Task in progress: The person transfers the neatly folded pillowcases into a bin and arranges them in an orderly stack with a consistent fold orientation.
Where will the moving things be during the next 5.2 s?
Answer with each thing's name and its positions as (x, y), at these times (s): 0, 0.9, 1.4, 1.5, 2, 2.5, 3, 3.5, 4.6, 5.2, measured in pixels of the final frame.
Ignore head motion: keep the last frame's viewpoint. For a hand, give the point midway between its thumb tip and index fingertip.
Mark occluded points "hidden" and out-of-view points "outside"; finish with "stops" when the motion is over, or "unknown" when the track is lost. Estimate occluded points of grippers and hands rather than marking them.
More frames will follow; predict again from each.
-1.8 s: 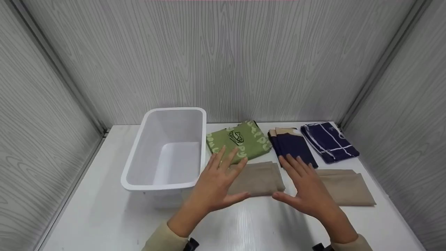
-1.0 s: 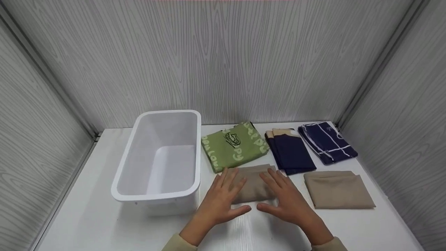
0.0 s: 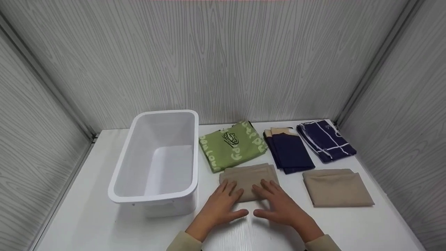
folded beige pillowcase: (249, 183) (250, 185) (250, 186) (251, 186) (251, 188) (252, 189) (253, 189) (255, 190) (259, 191) (259, 192)
left hand: (242, 196) (245, 202) (243, 190) (243, 191) (244, 196) (246, 202) (242, 190) (243, 194) (242, 178) (233, 172)
right hand: (251, 194) (255, 195) (250, 198) (252, 197) (253, 191) (254, 187) (248, 200) (252, 201) (267, 185) (281, 172)

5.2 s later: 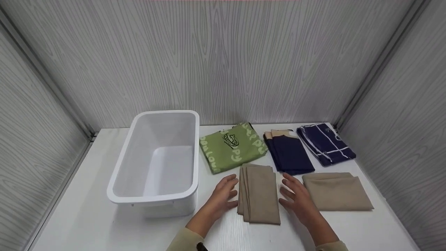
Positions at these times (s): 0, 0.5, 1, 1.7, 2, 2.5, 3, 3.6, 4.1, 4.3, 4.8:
left hand: (233, 174) (234, 173) (239, 176) (242, 178) (243, 177) (245, 178) (243, 176) (243, 171) (240, 175) (242, 177) (247, 182)
right hand: (282, 175) (284, 174) (284, 174) (284, 176) (280, 174) (277, 178) (274, 179) (272, 182) (272, 185) stops

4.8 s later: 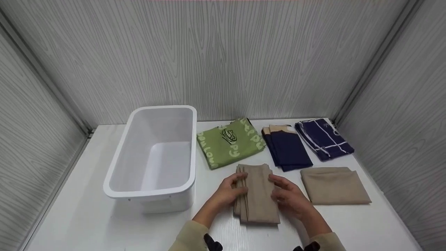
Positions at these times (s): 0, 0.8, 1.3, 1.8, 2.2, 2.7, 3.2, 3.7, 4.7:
folded beige pillowcase: (256, 193) (256, 191) (256, 190) (256, 186) (257, 182) (255, 178) (254, 175) (255, 168) (238, 157)
left hand: (245, 177) (245, 179) (245, 177) (245, 174) (246, 168) (244, 165) (244, 161) (242, 156) (225, 145)
right hand: (268, 180) (266, 182) (267, 180) (267, 177) (268, 173) (266, 170) (266, 166) (266, 160) (251, 149)

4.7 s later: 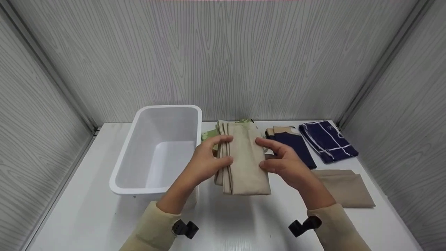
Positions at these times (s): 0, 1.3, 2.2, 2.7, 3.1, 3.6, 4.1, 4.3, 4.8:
folded beige pillowcase: (242, 158) (203, 154) (177, 149) (172, 150) (169, 149) stops
left hand: (230, 145) (190, 141) (166, 136) (162, 137) (161, 138) (157, 138) stops
right hand: (255, 149) (216, 143) (192, 141) (185, 142) (180, 142) stops

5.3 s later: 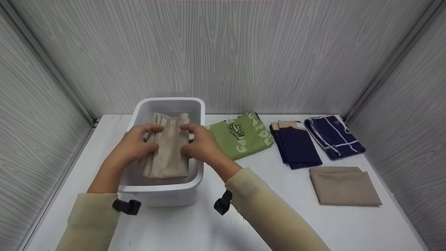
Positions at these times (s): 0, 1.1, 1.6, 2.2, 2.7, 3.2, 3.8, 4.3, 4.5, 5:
folded beige pillowcase: (167, 146) (171, 163) stops
folded green printed pillowcase: (240, 136) (240, 136) (240, 136) (240, 136) (240, 136) (240, 136) (240, 137) (239, 137) (239, 138) (238, 146)
left hand: (157, 134) (154, 127) (198, 136) (244, 162) (245, 166) (239, 162) (234, 160) (233, 160) (235, 163) (247, 178)
right hand: (179, 135) (204, 121) (230, 130) (250, 137) (255, 141) (251, 149) (246, 152) (245, 153) (246, 154) (249, 154)

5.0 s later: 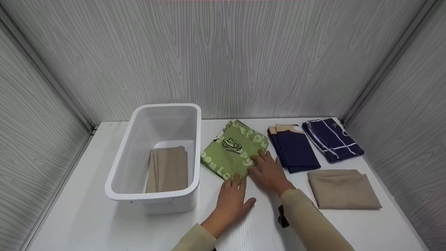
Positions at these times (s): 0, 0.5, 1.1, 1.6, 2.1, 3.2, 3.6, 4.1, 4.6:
folded green printed pillowcase: (234, 151) (234, 153) (233, 160) (234, 161) (236, 165) (246, 172) stops
left hand: (245, 183) (234, 172) (247, 190) (235, 182) (239, 189) (246, 198) (234, 181) (218, 171) (216, 171)
right hand: (247, 159) (247, 160) (248, 158) (241, 166) (246, 172) (257, 181) (266, 176) (278, 174) (282, 173)

